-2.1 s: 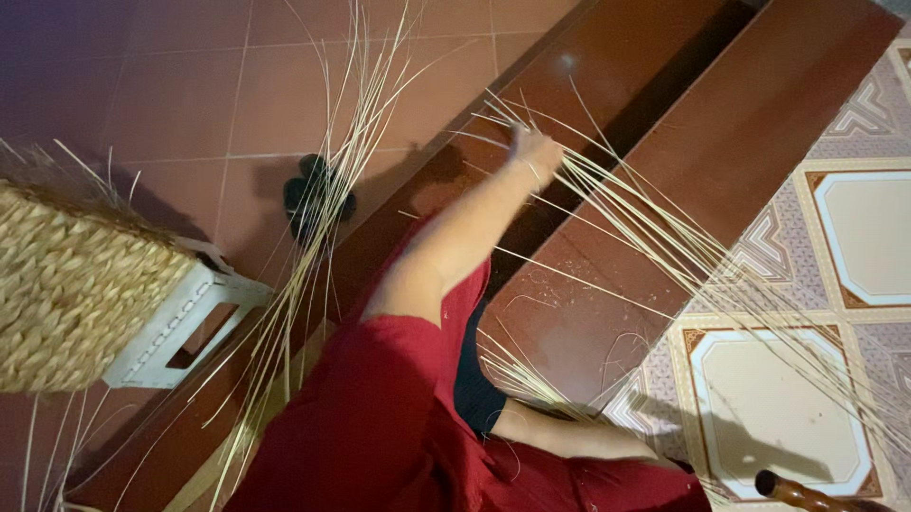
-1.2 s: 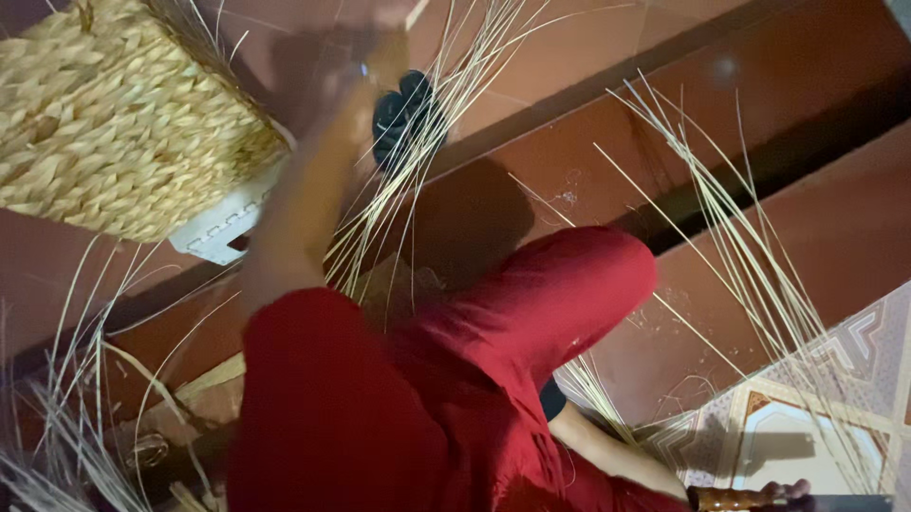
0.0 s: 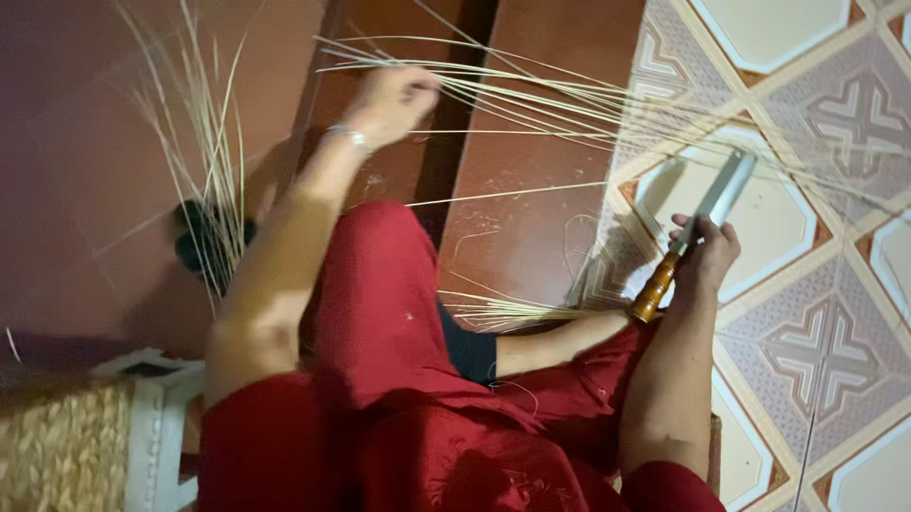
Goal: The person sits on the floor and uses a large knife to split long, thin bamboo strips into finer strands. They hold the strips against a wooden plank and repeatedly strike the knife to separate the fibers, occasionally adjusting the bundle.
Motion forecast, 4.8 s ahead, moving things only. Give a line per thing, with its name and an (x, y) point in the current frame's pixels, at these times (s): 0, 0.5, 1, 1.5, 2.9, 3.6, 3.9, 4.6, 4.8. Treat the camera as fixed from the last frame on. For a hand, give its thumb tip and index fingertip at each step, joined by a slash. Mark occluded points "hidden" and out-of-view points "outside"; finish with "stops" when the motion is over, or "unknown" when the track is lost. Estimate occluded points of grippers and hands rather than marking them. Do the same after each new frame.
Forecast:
large knife with wooden handle: (693, 232) (719, 220) (720, 227) (705, 225) (730, 215) (603, 215) (622, 210) (601, 215) (611, 213)
thin bamboo strip: (541, 189) (540, 189) (557, 151) (478, 97) (554, 173) (561, 185) (562, 178) (548, 185) (546, 179)
left hand: (430, 96)/(433, 87) (537, 192)/(528, 183) (549, 158)/(550, 165) (491, 87)/(491, 89) (508, 169)/(511, 175) (564, 182)/(562, 189) (541, 178)/(540, 184) (547, 185)/(542, 183) (523, 178)/(519, 177)
right hand: (704, 216)/(705, 217) (742, 207)/(730, 206) (747, 212)/(734, 209) (727, 213)/(713, 196) (743, 196)/(748, 178) (610, 200)/(608, 185) (630, 197)/(633, 184) (608, 202)/(612, 191) (618, 201)/(625, 188)

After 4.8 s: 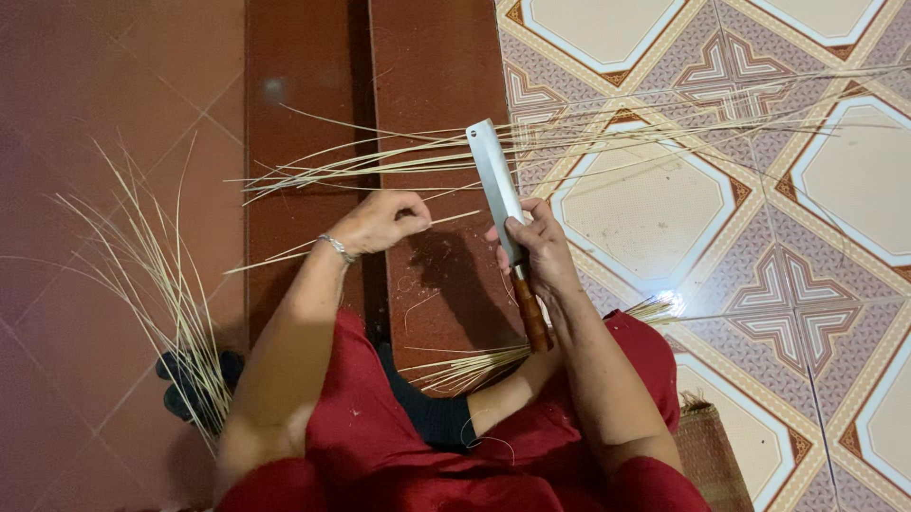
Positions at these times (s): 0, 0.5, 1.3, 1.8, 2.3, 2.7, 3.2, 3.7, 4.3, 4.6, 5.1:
large knife with wooden handle: (510, 233) (499, 235) (507, 225) (486, 223) (481, 221) (485, 218) (484, 220) (494, 217) (476, 224) (489, 219) (508, 213)
thin bamboo strip: (463, 216) (459, 220) (452, 210) (451, 204) (432, 202) (452, 199) (438, 206) (452, 198) (451, 205) (453, 202) (446, 198)
left hand: (426, 226)/(425, 225) (437, 233)/(441, 228) (424, 225)/(424, 223) (439, 210)/(436, 210) (407, 213)/(410, 210) (444, 204)/(442, 205) (406, 211)/(410, 205) (423, 209)/(421, 208) (449, 212)/(447, 213) (441, 206)/(440, 208) (415, 209)/(415, 207)
right hand: (510, 221)/(515, 207) (499, 221)/(504, 208) (507, 212)/(513, 201) (485, 211)/(487, 198) (481, 205)/(487, 196) (485, 206)/(488, 197) (484, 207)/(488, 197) (493, 204)/(498, 194) (480, 211)/(484, 201) (492, 206)/(495, 195) (508, 197)/(515, 191)

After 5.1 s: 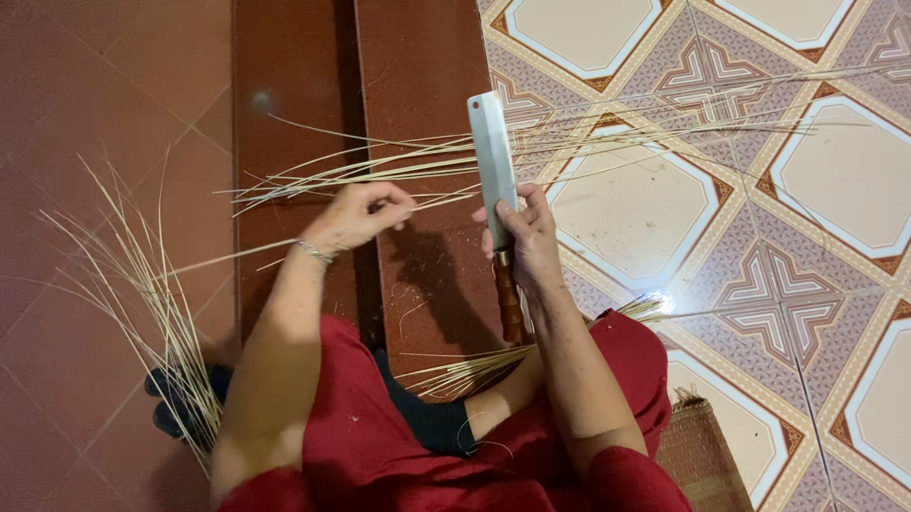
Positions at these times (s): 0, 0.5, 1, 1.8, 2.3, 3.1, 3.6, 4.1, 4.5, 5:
large knife with wooden handle: (500, 216) (496, 221) (539, 207) (653, 204) (488, 228) (629, 198) (612, 197) (603, 201) (505, 224) (531, 218)
thin bamboo strip: (438, 203) (435, 208) (408, 202) (362, 188) (448, 192) (324, 101) (369, 128) (409, 153) (439, 172) (444, 188)
left hand: (408, 215)/(408, 214) (419, 215)/(417, 216) (383, 209)/(379, 210) (348, 193)/(346, 194) (441, 199)/(442, 180) (307, 118)/(310, 123) unknown
right hand: (500, 201)/(506, 194) (497, 206)/(503, 196) (540, 193)/(548, 183) (668, 184)/(670, 178) (489, 213)/(488, 195) (638, 190)/(639, 157) (624, 184)/(615, 165) (609, 190)/(597, 158) (508, 212)/(495, 175) (532, 201)/(520, 181)

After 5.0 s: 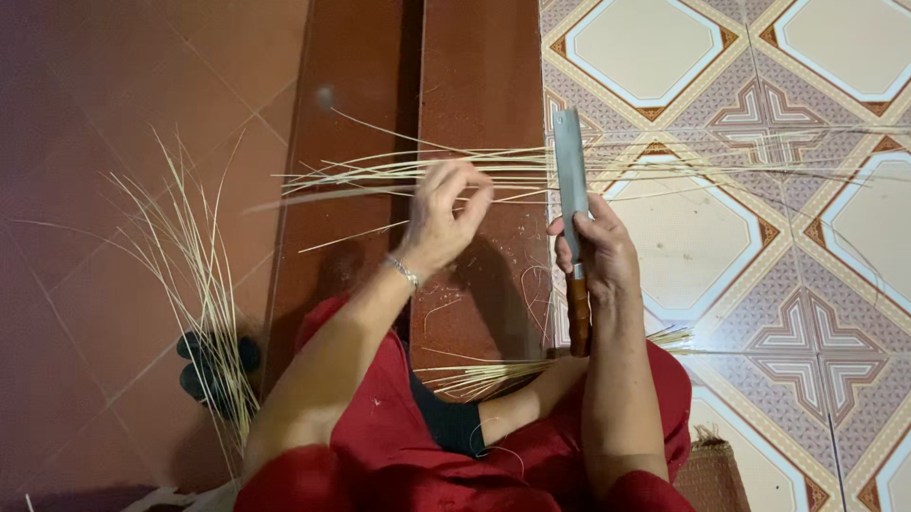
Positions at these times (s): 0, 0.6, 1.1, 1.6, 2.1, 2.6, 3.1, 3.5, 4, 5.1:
large knife with wooden handle: (574, 230) (567, 227) (525, 241) (559, 232) (581, 227) (535, 236) (556, 231) (582, 225) (531, 238) (522, 240)
thin bamboo strip: (491, 191) (525, 221) (503, 216) (511, 198) (476, 192) (508, 204) (503, 196) (473, 180) (506, 202) (498, 205)
left hand: (488, 191)/(485, 189) (510, 232)/(512, 230) (501, 217)/(498, 215) (489, 204)/(479, 209) (434, 194)/(427, 201) (500, 218)/(499, 214) (480, 198)/(472, 206) (437, 185)/(435, 190) (499, 210)/(496, 212) (494, 209)/(490, 217)
right hand: (578, 214)/(567, 193) (572, 210)/(568, 182) (527, 228)/(527, 212) (563, 213)/(565, 204) (587, 207)/(589, 199) (541, 217)/(544, 209) (562, 212)/(566, 205) (586, 206)/(590, 196) (536, 219)/(539, 205) (527, 222)/(530, 207)

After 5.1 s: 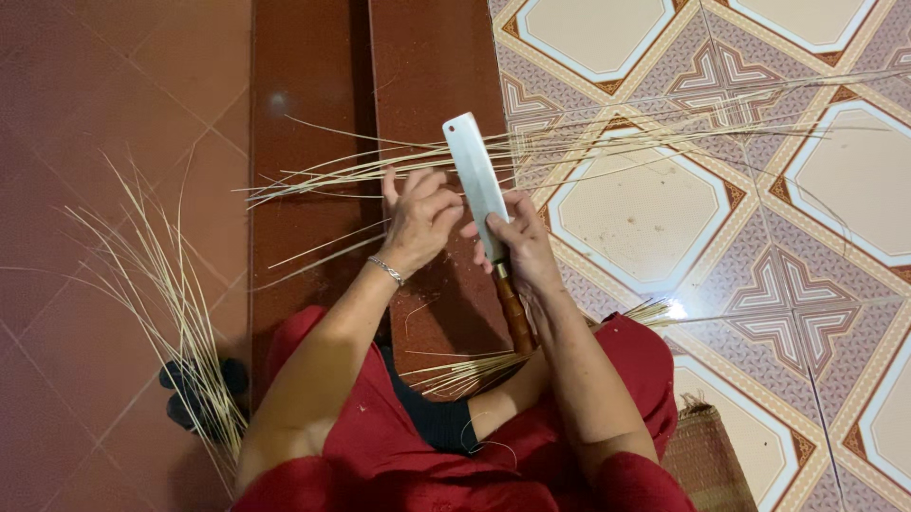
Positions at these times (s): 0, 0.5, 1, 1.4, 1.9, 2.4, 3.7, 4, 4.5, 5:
large knife with wooden handle: (491, 232) (545, 212) (494, 232) (536, 216) (494, 233) (567, 208) (547, 208) (573, 202) (603, 202) (592, 200)
thin bamboo strip: (464, 199) (445, 190) (469, 195) (472, 193) (469, 209) (482, 192) (465, 190) (462, 190) (434, 178) (452, 170)
left hand: (461, 204)/(459, 212) (418, 193)/(415, 203) (466, 207)/(464, 210) (440, 202)/(438, 205) (464, 214)/(460, 222) (457, 205)/(455, 206) (437, 200)/(436, 202) (428, 198)/(426, 204) (426, 190)/(427, 178) (438, 162)/(443, 156)
right hand: (494, 213)/(496, 198) (548, 192)/(552, 179) (496, 211)/(500, 200) (542, 195)/(546, 182) (499, 220)/(496, 194) (568, 189)/(568, 172) (554, 190)/(558, 177) (579, 186)/(584, 172) (617, 184)/(620, 172) (603, 183)/(606, 170)

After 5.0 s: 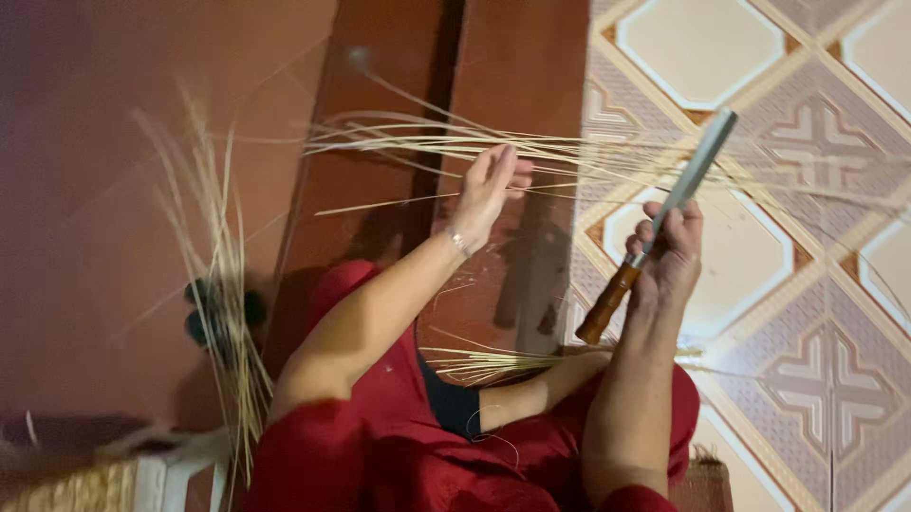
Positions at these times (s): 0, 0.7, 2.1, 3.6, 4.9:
large knife with wooden handle: (659, 226) (656, 243) (672, 232) (648, 231) (579, 236)
thin bamboo strip: (524, 165) (375, 129) hidden hidden hidden
thin bamboo strip: hidden hidden hidden (510, 194) (544, 206)
left hand: (513, 154)/(517, 149) (327, 81)/(331, 70) (381, 175)/(379, 164) (464, 192)/(465, 198) (527, 212)/(527, 214)
right hand: (676, 212)/(682, 200) (667, 219)/(655, 213) (685, 214)/(676, 203) (655, 213)/(659, 189) (587, 220)/(584, 195)

